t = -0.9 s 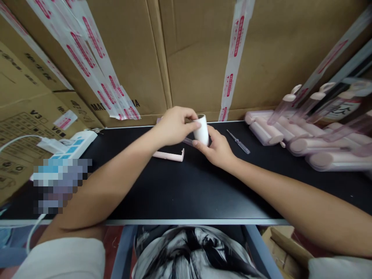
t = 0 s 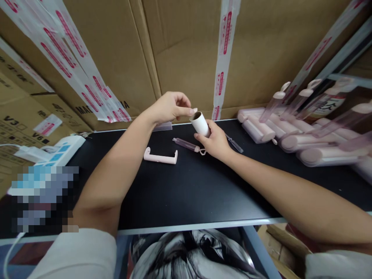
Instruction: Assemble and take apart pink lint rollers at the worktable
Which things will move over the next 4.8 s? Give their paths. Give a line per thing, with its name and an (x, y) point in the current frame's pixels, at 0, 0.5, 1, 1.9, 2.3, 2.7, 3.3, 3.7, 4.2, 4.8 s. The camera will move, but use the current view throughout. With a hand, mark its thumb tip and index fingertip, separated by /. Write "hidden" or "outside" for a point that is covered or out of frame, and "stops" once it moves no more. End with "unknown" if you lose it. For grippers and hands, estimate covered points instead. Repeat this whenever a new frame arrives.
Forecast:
pink roller frame: (161, 158) (161, 158) (161, 158) (161, 158) (161, 158) (161, 158) (161, 158) (161, 158) (149, 164) (146, 180)
white adhesive roll: (201, 125) (201, 126) (206, 127) (214, 121) (212, 120) (208, 122) (204, 123) (202, 125) (195, 131) (179, 150)
round pink end plug: hidden hidden (163, 114) (215, 119) (214, 120) (210, 122) hidden hidden hidden hidden
left hand: (193, 113)/(188, 112) (197, 121)/(198, 116) (168, 114)/(167, 111) (210, 127)/(213, 120) (209, 126)/(211, 121) (204, 129)/(207, 123) (185, 149)/(190, 136) (153, 144)/(143, 152) (151, 142)/(150, 144) (165, 134)/(158, 144)
right hand: (196, 135)/(199, 124) (196, 136)/(200, 119) (197, 132)/(210, 111) (221, 110)/(212, 118) (217, 112)/(211, 119) (214, 115)/(207, 121) (201, 128)/(208, 119) (195, 136)/(210, 114) (191, 143)/(205, 115) (181, 162)/(187, 132)

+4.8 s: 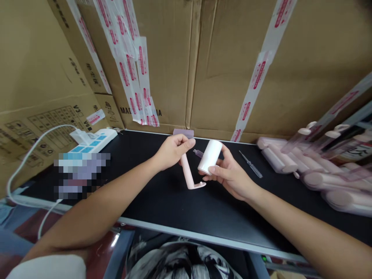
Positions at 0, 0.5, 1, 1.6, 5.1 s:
pink roller frame: (188, 173) (189, 176) (189, 171) (200, 170) (203, 160)
white adhesive roll: (210, 157) (204, 166) (203, 169) (206, 178) (211, 168)
left hand: (199, 142)/(188, 149) (201, 143)/(192, 151) (206, 145)/(194, 152) (217, 168)/(196, 157) unknown
right hand: (208, 168)/(213, 144) (206, 182)/(206, 147) (203, 187)/(206, 149) (209, 175)/(200, 153) (213, 165)/(202, 163)

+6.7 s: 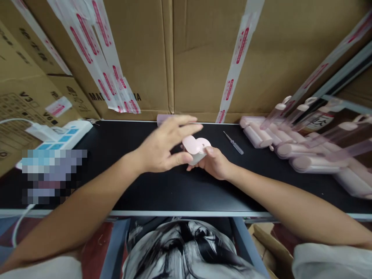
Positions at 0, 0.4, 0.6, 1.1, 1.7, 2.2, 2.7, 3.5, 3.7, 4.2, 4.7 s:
pink roller frame: (191, 145) (188, 165) (189, 164) (186, 161) (174, 133) (168, 122) (174, 125) (179, 126) (179, 126) (179, 125) (183, 128)
translucent purple handle tube: (196, 140) (196, 140) (196, 140) (196, 140) (196, 140) (187, 140) (189, 139) (193, 139) (192, 139) (193, 136) (196, 140)
white adhesive roll: (199, 153) (198, 169) (199, 173) (196, 174) (174, 124) (162, 115) (169, 117) (174, 117) (173, 117) (173, 116) (177, 119)
left hand: (194, 156)/(198, 133) (197, 167)/(201, 154) (197, 168)/(203, 155) (196, 163)/(196, 155) (171, 122)/(162, 125) (152, 110)/(159, 117) (159, 113)/(169, 122) (168, 117)/(167, 126) (168, 118)/(167, 126) (166, 116)/(168, 127) (172, 123)/(171, 123)
right hand: (205, 148)/(189, 152) (197, 146)/(186, 171) (195, 151)/(186, 174) (192, 151)/(182, 172) (197, 141)/(198, 134) (198, 150)/(189, 141) (197, 149)/(191, 141) (197, 151)/(189, 135) stops

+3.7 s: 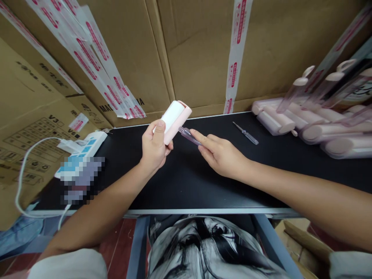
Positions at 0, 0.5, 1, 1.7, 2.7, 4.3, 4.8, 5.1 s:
pink roller frame: (178, 125) (177, 124) (183, 126) (189, 133) (189, 135) (314, 148) (311, 145) (308, 143)
translucent purple handle tube: (191, 136) (190, 134) (194, 137) (199, 139) (197, 142) (330, 128) (330, 126) (330, 124)
white adhesive roll: (171, 116) (170, 116) (176, 118) (181, 131) (180, 132) (299, 150) (297, 148) (295, 147)
translucent purple roller cover: hidden hidden hidden (176, 118) (179, 133) (295, 152) (293, 150) (292, 149)
pink handle cap with heart loop: hidden hidden hidden hidden hidden (355, 102) (361, 101) (366, 101)
left hand: (165, 119)/(167, 126) (161, 117)/(167, 128) (169, 123)/(171, 123) (175, 125)/(174, 114) (183, 141)/(182, 129) (207, 163)/(209, 158) (207, 165)/(209, 160) (202, 158)/(204, 154)
right hand: (202, 148)/(191, 132) (201, 146)/(189, 130) (200, 148)/(191, 130) (201, 145)/(198, 142) (200, 148)/(196, 144) (311, 141)/(301, 129) unknown

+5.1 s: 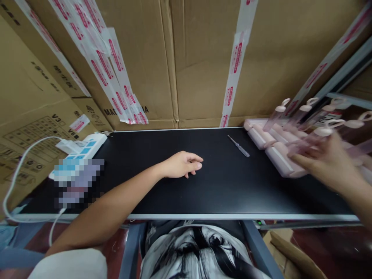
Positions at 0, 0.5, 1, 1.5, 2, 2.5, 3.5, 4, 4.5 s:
pink roller frame: (289, 158) (289, 158) (289, 158) (289, 158) (289, 158) (289, 158) (289, 158) (289, 158) (238, 143)
translucent purple handle tube: (303, 144) (303, 144) (303, 144) (303, 144) (303, 144) (303, 144) (303, 144) (303, 144) (260, 126)
white adhesive roll: (281, 161) (281, 161) (281, 161) (281, 161) (281, 161) (281, 161) (281, 161) (281, 161) (226, 147)
translucent purple roller cover: (278, 163) (278, 163) (278, 163) (278, 163) (278, 163) (278, 163) (278, 163) (278, 163) (223, 149)
pink handle cap with heart loop: (327, 129) (327, 129) (327, 129) (327, 129) (327, 129) (327, 129) (327, 129) (303, 119) (282, 111)
left hand: (203, 166)/(204, 163) (158, 118)/(159, 122) (156, 120)/(159, 123) (191, 154)/(183, 141) (190, 156)/(182, 143) unknown

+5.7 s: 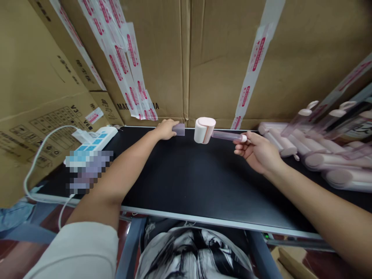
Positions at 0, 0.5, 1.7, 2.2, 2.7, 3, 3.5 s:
pink roller frame: (209, 131) (202, 136) (159, 119) (163, 125) (188, 169) (189, 169) (191, 167)
translucent purple handle tube: (226, 136) (219, 141) (173, 112) (182, 125) (196, 190) (195, 191) (197, 189)
white adhesive roll: (201, 132) (194, 136) (149, 121) (154, 125) (190, 158) (192, 158) (193, 153)
pink handle cap with heart loop: (244, 139) (237, 143) (199, 128) (183, 120) stops
left hand: (176, 134)/(179, 121) (196, 143)/(199, 129) (159, 112)/(157, 114) (166, 119)/(165, 122) (196, 168)/(192, 162) (197, 168)/(196, 162) (200, 161)/(196, 158)
right hand: (246, 132)/(242, 137) (237, 137)/(234, 142) (194, 129)/(198, 131) (185, 123)/(188, 118) (197, 163)/(199, 156) (201, 164)/(203, 157) (204, 160)/(205, 154)

